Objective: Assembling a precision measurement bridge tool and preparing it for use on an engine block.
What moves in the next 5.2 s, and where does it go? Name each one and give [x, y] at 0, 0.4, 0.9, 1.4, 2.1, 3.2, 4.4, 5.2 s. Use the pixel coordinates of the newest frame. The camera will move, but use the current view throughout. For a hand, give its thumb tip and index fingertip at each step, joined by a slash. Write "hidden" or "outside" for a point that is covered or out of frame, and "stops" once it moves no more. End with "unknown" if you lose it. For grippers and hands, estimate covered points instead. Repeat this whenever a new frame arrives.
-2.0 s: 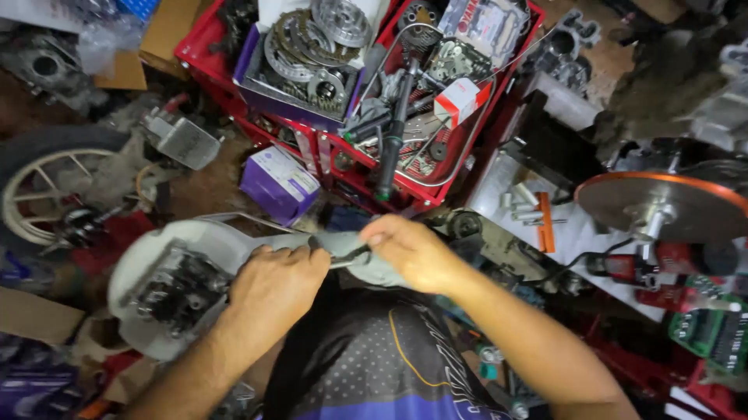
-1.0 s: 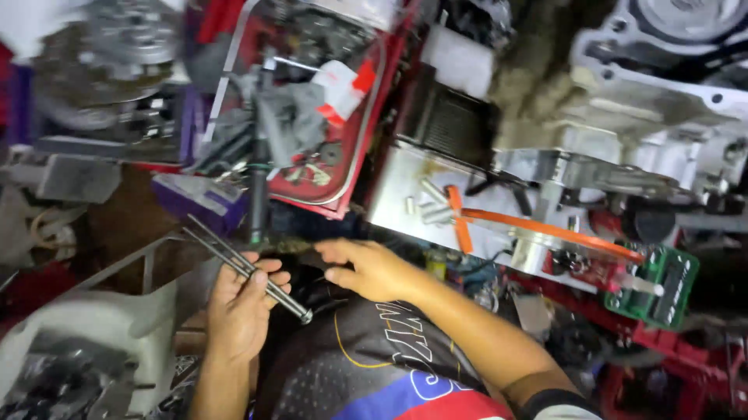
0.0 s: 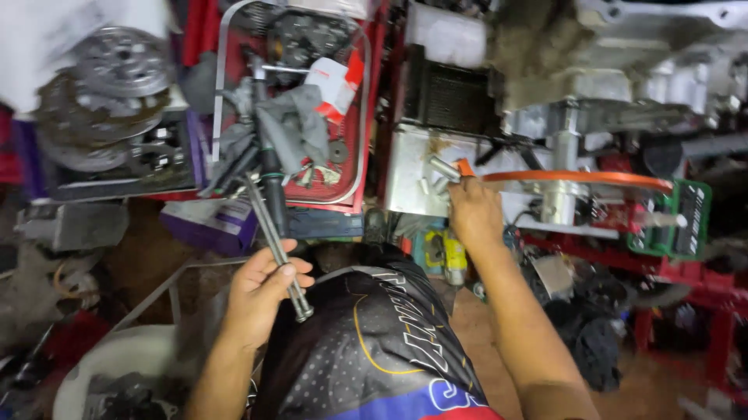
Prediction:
pair of long steel bolts: [276, 245] [277, 257] [305, 253] [326, 271] [355, 238] [316, 266] [329, 268] [341, 250]
long silver spacer sleeve: [442, 193] [437, 199] [432, 206] [385, 235] [325, 266] [307, 290] [307, 287] [304, 274]
long silver spacer sleeve: [443, 168] [443, 168] [443, 168] [443, 168] [443, 168] [363, 217] [300, 280] [297, 273]
left hand: [291, 268]/[294, 246] [286, 271]/[286, 251] [300, 275]/[304, 260] [302, 295]/[315, 286] [320, 272]/[323, 263] [300, 295]/[303, 294] [308, 296]/[304, 262] [299, 288]/[296, 270]
right hand: [458, 203]/[456, 190] [460, 192]/[469, 188] [425, 215]/[427, 198] [382, 248]/[373, 221] [367, 230]/[350, 233] [374, 220]/[363, 202] [333, 272]/[320, 257] [402, 206]/[386, 213]

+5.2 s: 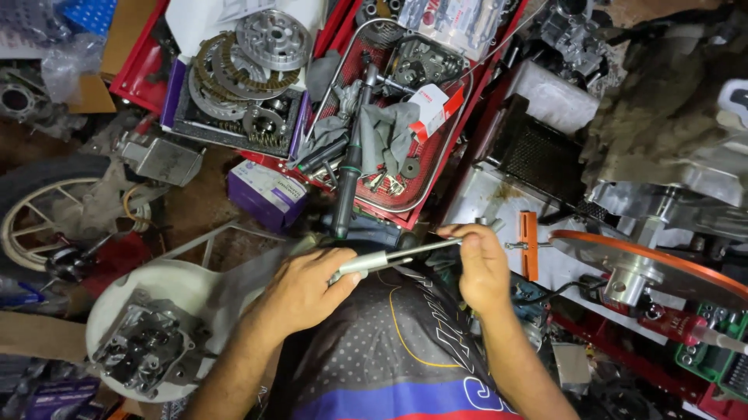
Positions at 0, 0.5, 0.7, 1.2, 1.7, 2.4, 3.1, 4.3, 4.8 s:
pair of long steel bolts: [403, 254] [404, 261] [406, 259] [411, 264] [413, 260] [387, 251] [337, 240] [361, 241] [357, 255]
orange bridge bar with centre screw: [528, 245] [528, 245] [528, 245] [528, 245] [528, 245] [528, 245] [517, 244] [388, 168] [375, 203]
long silver spacer sleeve: [365, 264] [366, 272] [365, 273] [370, 287] [361, 288] [362, 272] [330, 295] hidden [343, 303]
long silver spacer sleeve: [360, 260] [364, 267] [363, 269] [365, 279] [356, 280] [338, 277] [324, 275] [330, 284] [325, 284]
left hand: [356, 275]/[358, 258] [359, 281]/[363, 269] [360, 283]/[363, 269] [363, 293]/[365, 280] [350, 298]/[357, 279] [382, 279]/[386, 271] [343, 272]/[345, 242] [352, 285]/[359, 264] [350, 281]/[355, 263]
right hand: [472, 235]/[453, 236] [455, 235]/[428, 241] [457, 236]/[423, 233] [459, 228]/[483, 221] [478, 219]/[471, 193] [471, 216]/[468, 178] [518, 263]/[529, 259] [399, 197]/[383, 202] [397, 225]/[390, 233]

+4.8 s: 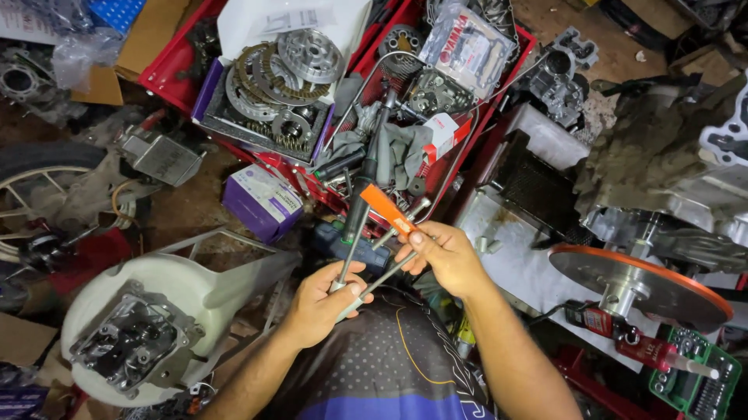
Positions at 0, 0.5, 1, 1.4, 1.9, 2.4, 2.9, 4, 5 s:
pair of long steel bolts: [367, 262] [362, 270] [358, 267] [370, 265] [373, 261] [382, 260] [378, 260] [384, 256] outside
orange bridge bar with centre screw: [390, 213] [370, 257] [353, 274] [361, 272] [363, 268] [368, 265] [364, 265] [358, 252] outside
long silver spacer sleeve: [349, 308] [347, 310] [338, 307] [345, 305] [345, 299] [347, 296] [342, 293] [337, 277] outside
long silver spacer sleeve: [335, 287] [333, 289] [322, 307] hidden hidden hidden hidden hidden hidden
short silver spacer sleeve: [493, 246] [493, 246] [493, 246] [491, 250] [471, 247] [451, 242] [449, 248] [385, 259] outside
short silver spacer sleeve: [480, 244] [480, 244] [480, 244] [484, 247] hidden hidden hidden [427, 188] outside
left hand: [360, 286]/[363, 270] [356, 291]/[358, 262] [330, 278]/[336, 250] [340, 278]/[349, 255] [344, 273]/[353, 253] [355, 269]/[360, 254] [353, 271]/[356, 258] [349, 258]/[354, 248] outside
right hand: [411, 235]/[400, 243] [390, 280]/[381, 278] [418, 275]/[404, 270] [485, 260]/[489, 232] [467, 256]/[470, 236] [438, 259]/[443, 230] [431, 262]/[433, 240] [421, 204]/[420, 177] [330, 409]/[286, 405]

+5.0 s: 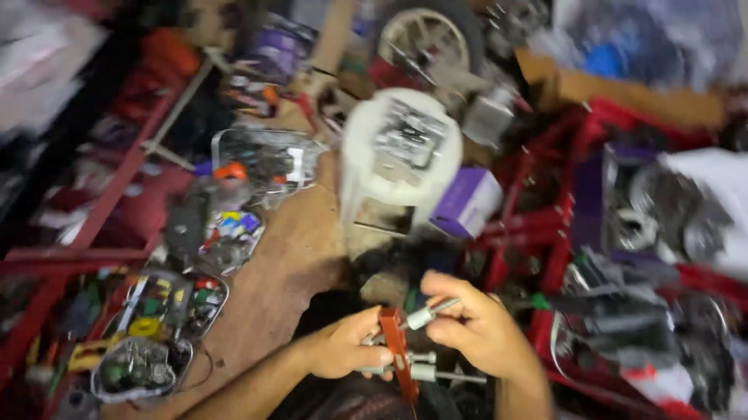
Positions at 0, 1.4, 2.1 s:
pair of long steel bolts: [421, 346] outside outside
orange bridge bar with centre screw: [397, 354] outside outside
long silver spacer sleeve: [372, 369] hidden outside
short silver spacer sleeve: [422, 372] outside outside
short silver spacer sleeve: [420, 317] outside outside
left hand: [395, 357]/[401, 343] outside outside
right hand: [432, 328]/[426, 286] outside outside

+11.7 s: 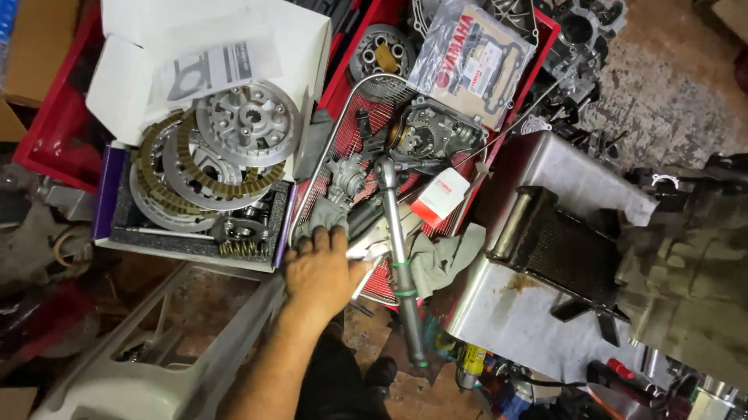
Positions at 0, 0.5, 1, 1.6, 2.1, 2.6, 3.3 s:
left hand: [368, 265]/[340, 228] [395, 296]/[388, 257] [393, 283]/[374, 238] outside outside outside outside

